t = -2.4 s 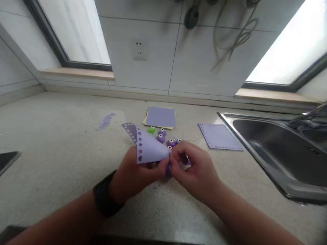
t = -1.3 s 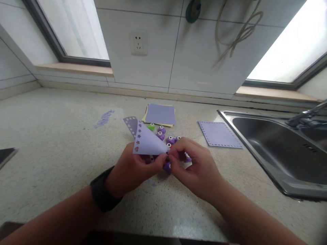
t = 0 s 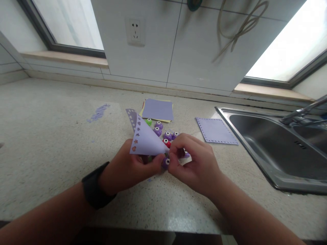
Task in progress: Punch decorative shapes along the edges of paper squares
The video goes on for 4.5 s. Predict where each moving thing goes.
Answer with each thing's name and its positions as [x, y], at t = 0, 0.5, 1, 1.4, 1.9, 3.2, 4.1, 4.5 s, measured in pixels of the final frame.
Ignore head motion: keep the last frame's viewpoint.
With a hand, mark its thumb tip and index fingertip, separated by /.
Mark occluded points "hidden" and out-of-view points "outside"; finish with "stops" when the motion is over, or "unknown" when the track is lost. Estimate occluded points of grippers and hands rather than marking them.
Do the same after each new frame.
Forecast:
lavender paper square with punched border: [146, 138] [147, 135] [147, 134] [162, 138] [170, 140] [165, 116] [151, 117] [151, 118]
left hand: [164, 159]/[166, 158] [160, 151]/[161, 161] [158, 148]/[158, 161] [155, 143]/[155, 141] [150, 126]/[144, 115] [121, 106]/[134, 111] [147, 136]/[151, 136] [144, 132]/[144, 132]
right hand: [173, 155]/[176, 159] [175, 156]/[176, 157] [169, 153]/[169, 154] [180, 140]/[183, 142] [190, 129]/[192, 127] [187, 128]/[184, 129] [171, 134]/[171, 136] [174, 132]/[173, 134]

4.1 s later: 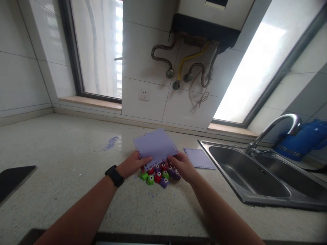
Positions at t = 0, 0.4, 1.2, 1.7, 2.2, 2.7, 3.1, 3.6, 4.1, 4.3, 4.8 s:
lavender paper square with punched border: [155, 147] [155, 147] [150, 144] [149, 143] [148, 143] [149, 142] [148, 143] [149, 142] [149, 141] [149, 140] [147, 138]
green craft punch: [166, 175] [166, 175] [166, 175] [166, 175] [166, 175] [166, 175] [166, 175] [164, 174] [170, 155] stops
left hand: [154, 158]/[154, 160] [151, 156]/[150, 157] [148, 151]/[148, 152] [147, 151]/[146, 155] [147, 151]/[146, 156] [146, 151]/[146, 154] [148, 152]/[149, 151] [149, 152]/[149, 152] [152, 155]/[149, 156] [152, 156]/[150, 150] [150, 153]/[150, 149]
right hand: [168, 157]/[167, 159] [169, 156]/[168, 158] [174, 156]/[175, 163] [176, 155]/[174, 160] [176, 154]/[173, 158] [175, 155]/[172, 158] [169, 164]/[168, 163] [165, 176]/[163, 173] [172, 155]/[174, 152] [171, 156]/[171, 152] [170, 157]/[167, 155]

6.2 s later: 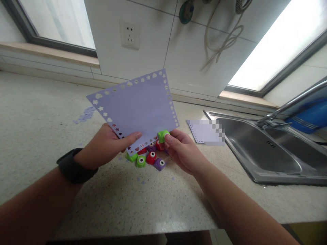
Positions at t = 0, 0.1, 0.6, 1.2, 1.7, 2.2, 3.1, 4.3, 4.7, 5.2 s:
lavender paper square with punched border: [136, 111] [138, 113] [138, 110] [138, 110] [138, 111] [138, 109] [131, 105] [142, 113] [149, 117] [137, 129]
green craft punch: [163, 137] [162, 138] [162, 137] [161, 136] [162, 136] [161, 136] [167, 136] [170, 164] stops
left hand: [142, 133]/[143, 126] [142, 134]/[141, 132] [144, 133]/[145, 126] [144, 133]/[146, 124] [145, 133]/[146, 121] [145, 133]/[145, 126] [134, 122]/[135, 125] [137, 126]/[139, 126] [141, 130]/[142, 132] [111, 107]/[140, 129]
right hand: [164, 136]/[159, 134] [164, 136]/[160, 137] [162, 138]/[160, 140] [162, 134]/[162, 142] [162, 133]/[165, 142] [160, 133]/[161, 141] [165, 130]/[160, 134] [170, 128]/[169, 125] [169, 127]/[168, 130] [166, 142]/[157, 136]

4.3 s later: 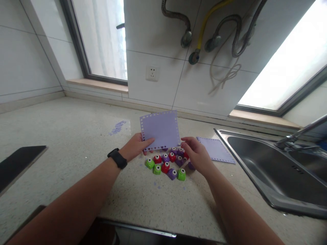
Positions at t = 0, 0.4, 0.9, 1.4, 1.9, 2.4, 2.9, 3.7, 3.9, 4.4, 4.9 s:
lavender paper square with punched border: [160, 131] [165, 134] [158, 142] [157, 142] [148, 127] [140, 121] stops
purple craft punch: [192, 165] [192, 165] [192, 165] [192, 165] [192, 165] [192, 165] [192, 165] [184, 158] [179, 156] stops
red craft punch: [186, 155] [186, 155] [186, 155] [186, 155] [186, 155] hidden hidden [185, 151] [181, 148] [182, 146] [177, 147]
left hand: [156, 140]/[157, 140] [159, 143]/[159, 145] [142, 126]/[159, 143] [127, 135]/[158, 137] [148, 131]/[148, 127] [143, 126]/[141, 120] [140, 126]/[138, 121] stops
right hand: [182, 143]/[181, 141] [181, 142]/[180, 145] [179, 154]/[173, 149] [174, 153]/[171, 150] [191, 145]/[188, 137] [187, 145]/[184, 143] [185, 145]/[181, 144] [182, 163]/[188, 161] [180, 160]/[182, 157] [184, 151]/[180, 144] [181, 144]/[179, 141]

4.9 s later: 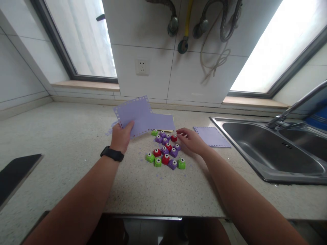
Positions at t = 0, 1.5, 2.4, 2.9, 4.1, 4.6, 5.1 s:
lavender paper square with punched border: [134, 116] [158, 133] [148, 128] [150, 130] stops
purple craft punch: [177, 146] [191, 125] [187, 130] [183, 133] [180, 137] stops
left hand: [135, 122]/[133, 118] [159, 136]/[155, 135] [150, 135]/[145, 132] [151, 137]/[146, 135] [152, 135]/[148, 133] [153, 138]/[149, 135] [153, 138]/[149, 136]
right hand: [179, 135]/[176, 133] [195, 125]/[193, 123] [189, 131]/[188, 127] [185, 134]/[184, 130] [179, 142]/[178, 132] [178, 144]/[178, 135] [178, 143]/[178, 136]

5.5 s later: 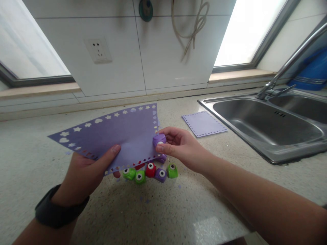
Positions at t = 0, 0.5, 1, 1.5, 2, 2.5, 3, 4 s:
right hand: [154, 151]/[156, 139] [156, 146]/[155, 137] [161, 137]/[155, 135] [160, 137]/[155, 134] [159, 139]/[155, 134] [158, 139]/[155, 134] [158, 140]/[155, 135] [157, 144]/[155, 137]

